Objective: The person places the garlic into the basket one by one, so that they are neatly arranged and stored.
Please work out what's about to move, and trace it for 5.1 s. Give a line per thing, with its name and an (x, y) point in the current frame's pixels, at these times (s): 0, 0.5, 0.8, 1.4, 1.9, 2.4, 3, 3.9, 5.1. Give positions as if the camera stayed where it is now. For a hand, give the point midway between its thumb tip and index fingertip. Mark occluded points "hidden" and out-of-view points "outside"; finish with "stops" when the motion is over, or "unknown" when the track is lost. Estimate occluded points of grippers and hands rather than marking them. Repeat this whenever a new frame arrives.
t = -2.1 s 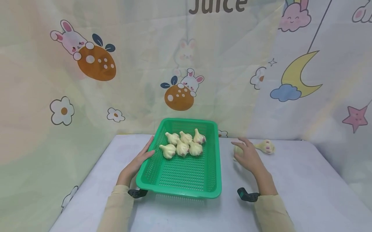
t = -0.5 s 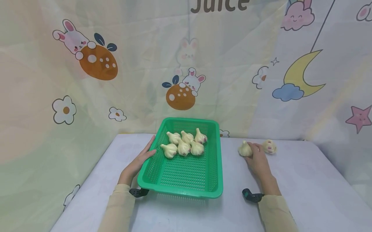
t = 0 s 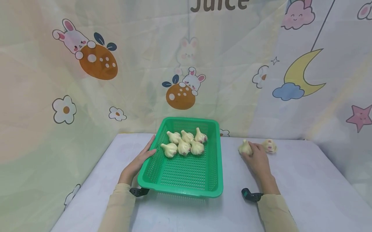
garlic bulb: (245, 149) (245, 149) (244, 149) (245, 149) (244, 146) (240, 140) (235, 136) (216, 140) (200, 151)
right hand: (249, 149) (250, 149) (250, 150) (249, 149) (249, 146) (246, 141) (241, 136) (220, 142) (204, 153)

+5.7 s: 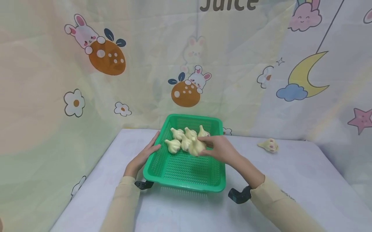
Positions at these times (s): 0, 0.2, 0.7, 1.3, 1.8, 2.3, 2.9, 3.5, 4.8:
garlic bulb: (196, 147) (190, 143) (176, 143) (173, 152) (173, 157) (175, 159) (175, 158) stops
right hand: (199, 148) (194, 143) (178, 142) (174, 153) (176, 159) (182, 161) (178, 158) (179, 160) (177, 157)

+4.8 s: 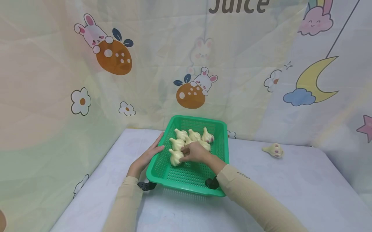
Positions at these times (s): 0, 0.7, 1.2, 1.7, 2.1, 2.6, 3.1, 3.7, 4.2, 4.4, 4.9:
right hand: (181, 158) (181, 160) (180, 159) (181, 158) (181, 152) (188, 144) (200, 141) (209, 140) (217, 139) (221, 139) (232, 140)

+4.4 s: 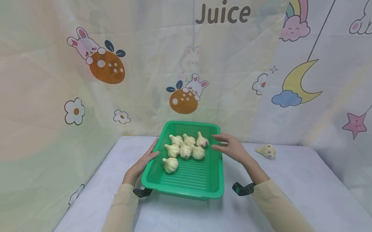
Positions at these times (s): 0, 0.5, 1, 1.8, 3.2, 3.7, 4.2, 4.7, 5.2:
right hand: (213, 142) (224, 142) (238, 142) (253, 141) (268, 143) (270, 144) (269, 147) stops

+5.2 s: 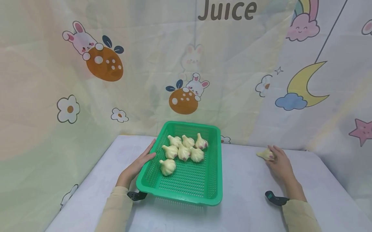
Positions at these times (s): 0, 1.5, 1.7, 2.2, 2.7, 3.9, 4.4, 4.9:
garlic bulb: (267, 155) (268, 152) (267, 151) (266, 148) (262, 147) (247, 149) (241, 148) (234, 148)
right hand: (271, 154) (272, 151) (271, 150) (269, 148) (266, 149) (249, 150) (244, 149) (239, 149)

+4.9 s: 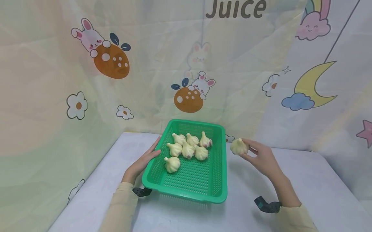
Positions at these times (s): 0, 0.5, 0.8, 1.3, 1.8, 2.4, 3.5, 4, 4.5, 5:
garlic bulb: (239, 147) (236, 146) (233, 147) (220, 148) (203, 151) (195, 148) (186, 161) stops
right hand: (244, 148) (241, 148) (238, 149) (224, 149) (206, 151) (197, 147) (193, 164) stops

